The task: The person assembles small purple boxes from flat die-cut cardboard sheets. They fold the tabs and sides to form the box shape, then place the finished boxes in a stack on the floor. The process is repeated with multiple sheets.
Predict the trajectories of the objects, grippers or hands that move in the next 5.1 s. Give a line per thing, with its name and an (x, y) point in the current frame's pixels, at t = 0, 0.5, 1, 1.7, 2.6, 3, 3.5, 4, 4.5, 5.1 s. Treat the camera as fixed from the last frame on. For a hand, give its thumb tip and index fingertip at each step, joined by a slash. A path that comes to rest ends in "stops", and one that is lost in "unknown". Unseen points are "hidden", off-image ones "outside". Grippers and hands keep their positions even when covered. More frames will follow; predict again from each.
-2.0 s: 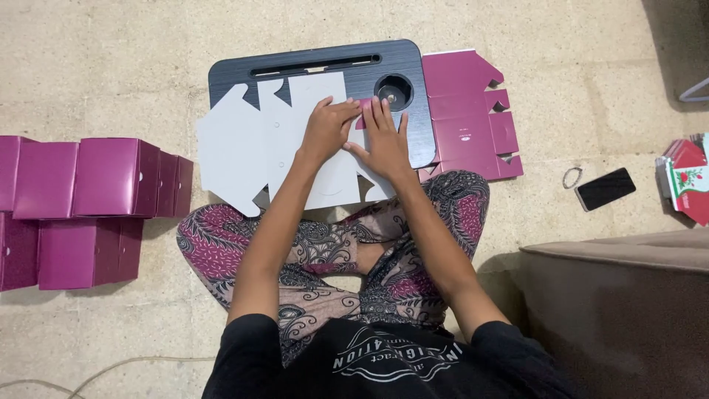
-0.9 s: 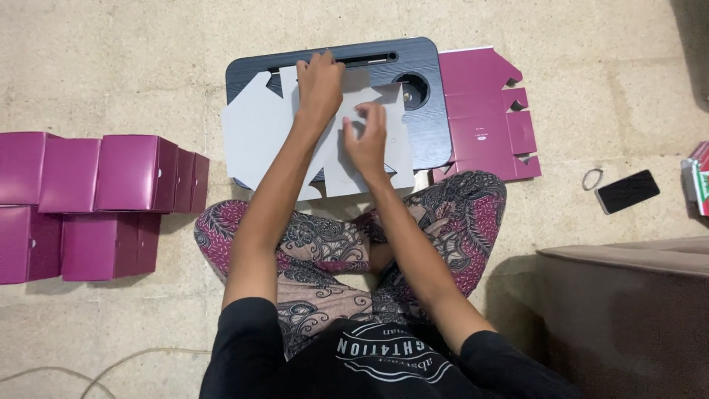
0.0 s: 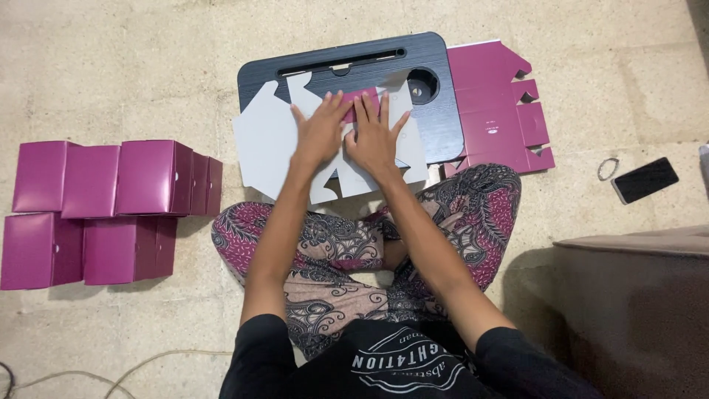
left hand: (344, 122)/(351, 101) (309, 96)/(294, 70) (305, 89)/(292, 64) (307, 87)/(293, 83) (308, 103)/(296, 83) (303, 142)/(305, 124) (300, 137)/(302, 130) (277, 134)/(246, 104) (268, 125)/(244, 107) (263, 142)/(271, 133)
right hand: (352, 134)/(355, 98) (338, 137)/(338, 133) (325, 144)/(341, 135) (330, 151)/(333, 141) (307, 154)/(307, 134) (299, 152)/(313, 96) (298, 148)/(308, 114) (274, 172)/(278, 145) (272, 163)/(277, 138) (270, 162)/(276, 112)

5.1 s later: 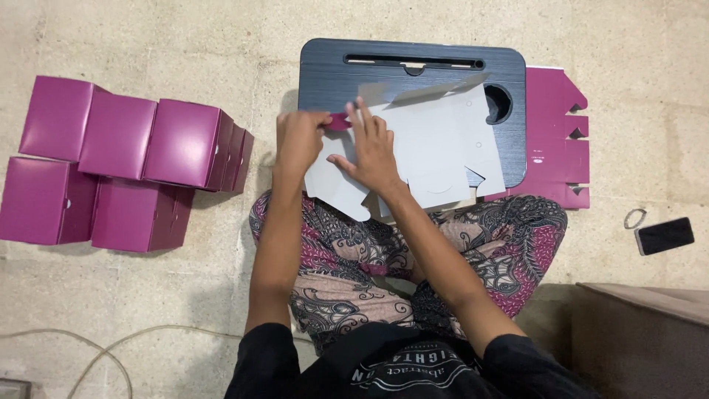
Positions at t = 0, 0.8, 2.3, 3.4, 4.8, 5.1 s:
purple die-cut cardboard box: (405, 146) (409, 144) (406, 135) (416, 139) (382, 118) (384, 115)
left hand: (321, 130)/(331, 123) (342, 201)/(357, 162) (327, 166)/(349, 161) (388, 158)/(388, 136) (396, 153)/(387, 143) (396, 152)/(399, 150)
right hand: (328, 155)/(348, 104) (354, 129)/(377, 87) (364, 198)/(369, 157) (397, 165)/(413, 149) (423, 163)/(431, 143) (423, 157)/(442, 130)

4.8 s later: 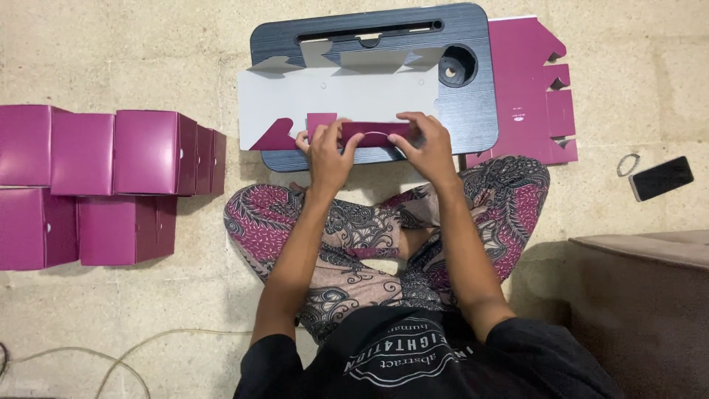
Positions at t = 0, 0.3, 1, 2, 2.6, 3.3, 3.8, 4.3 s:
purple die-cut cardboard box: (341, 100) (341, 96) (318, 100) (306, 110) (295, 108) (322, 130) (379, 182) (377, 183)
left hand: (361, 134)/(351, 125) (360, 132)/(362, 130) (355, 151)/(346, 127) (385, 128)/(371, 102) (352, 139)/(326, 115) (336, 151)/(323, 116) (397, 176)/(387, 124) (393, 190)/(384, 147)
right hand: (389, 141)/(395, 119) (389, 135)/(403, 103) (417, 167)/(400, 151) (401, 122)/(413, 124) (389, 132)/(398, 122) (395, 146)/(400, 150) (448, 174)/(470, 182) (432, 189)/(443, 193)

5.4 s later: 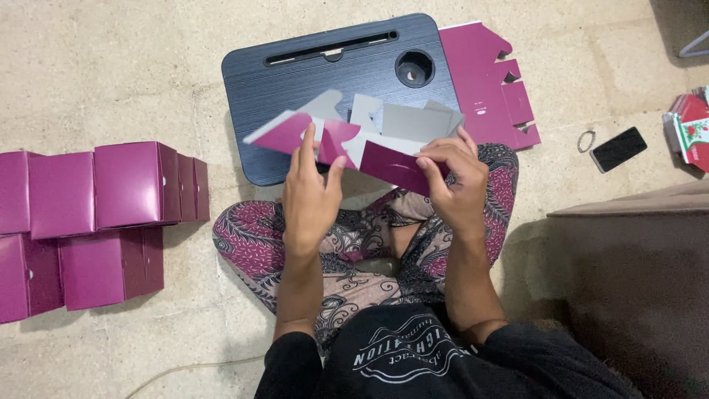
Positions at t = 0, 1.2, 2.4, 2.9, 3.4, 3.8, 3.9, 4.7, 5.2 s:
purple die-cut cardboard box: (366, 139) (384, 100) (374, 93) (365, 96) (361, 101) (372, 99) (375, 98) (351, 102) (345, 104)
left hand: (339, 158)/(310, 125) (355, 161)/(356, 131) (347, 144)/(342, 132) (310, 129)/(312, 119) (335, 127)/(327, 121) (340, 129)/(337, 128) (340, 128)/(344, 133) (329, 129)/(321, 140) (342, 133)/(332, 147)
right hand: (420, 155)/(417, 157) (352, 139)/(351, 124) (385, 92)/(387, 60) (353, 135)/(359, 135) (354, 133)/(362, 145) (370, 135)/(369, 144) (368, 137)/(367, 145) (371, 117)/(374, 76) (352, 126)/(354, 115)

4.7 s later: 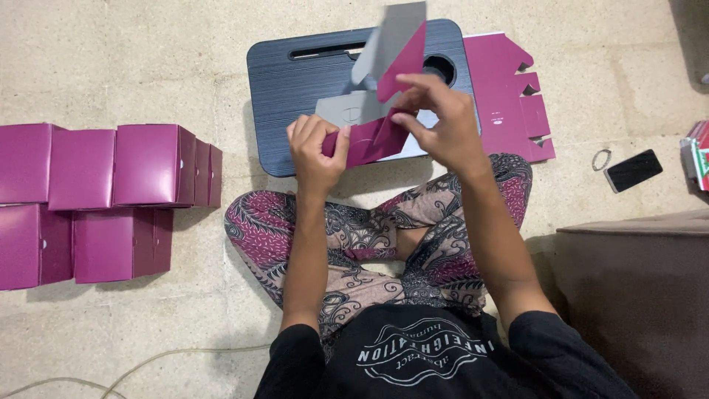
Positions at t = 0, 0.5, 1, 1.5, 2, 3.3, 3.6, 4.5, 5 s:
purple die-cut cardboard box: (371, 102) (365, 104) (355, 94) (349, 100) (389, 141) (422, 293) (424, 304) (421, 304) (414, 280)
left hand: (347, 128)/(338, 138) (360, 132)/(348, 145) (361, 127)/(349, 141) (377, 144)/(369, 149) (412, 225)/(400, 219) (376, 229)/(385, 220) (383, 253)/(387, 237) (385, 259)/(382, 235) (369, 258)/(361, 232)
right hand: (390, 118)/(397, 78) (370, 126)/(374, 115) (374, 124)/(366, 120) (382, 130)/(431, 78) (434, 118)/(443, 113) (425, 215)/(416, 211) (424, 244)/(416, 238) (424, 248)/(418, 229) (433, 252)/(427, 215)

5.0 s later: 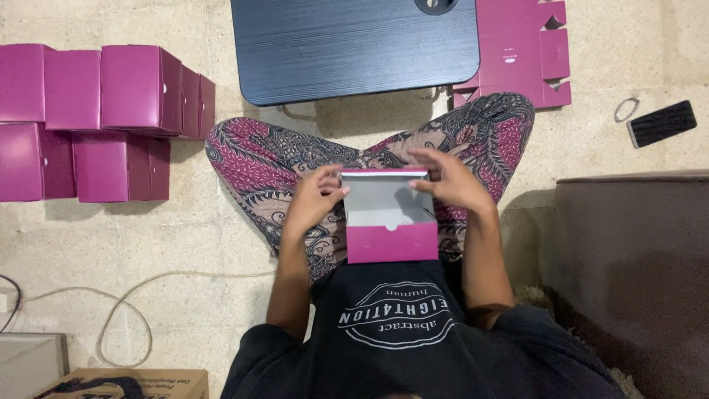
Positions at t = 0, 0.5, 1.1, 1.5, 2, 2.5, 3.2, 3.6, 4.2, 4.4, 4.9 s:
purple die-cut cardboard box: (389, 216) (368, 162) (354, 38) (349, 38) (348, 42) (351, 49) (356, 52) (359, 52) (362, 59) (363, 61) (363, 45)
left hand: (347, 193)/(341, 166) (325, 148)/(327, 124) (308, 42)/(289, 20) (312, 41)/(308, 43) (300, 48)/(299, 42) (307, 63)/(305, 63) (311, 65)/(308, 64) (313, 67)/(309, 60) (329, 62)/(290, 0) (330, 47)/(319, 7) (339, 77)/(339, 64)
right hand: (408, 187)/(406, 149) (412, 139)/(411, 117) (401, 16)/outside (398, 23)/(410, 17) (394, 29)/(407, 24) (401, 27)/(412, 23) (404, 26)/(415, 16) (398, 40)/(414, 18) (399, 62)/(428, 7) (386, 61)/outside (394, 66)/(393, 58)

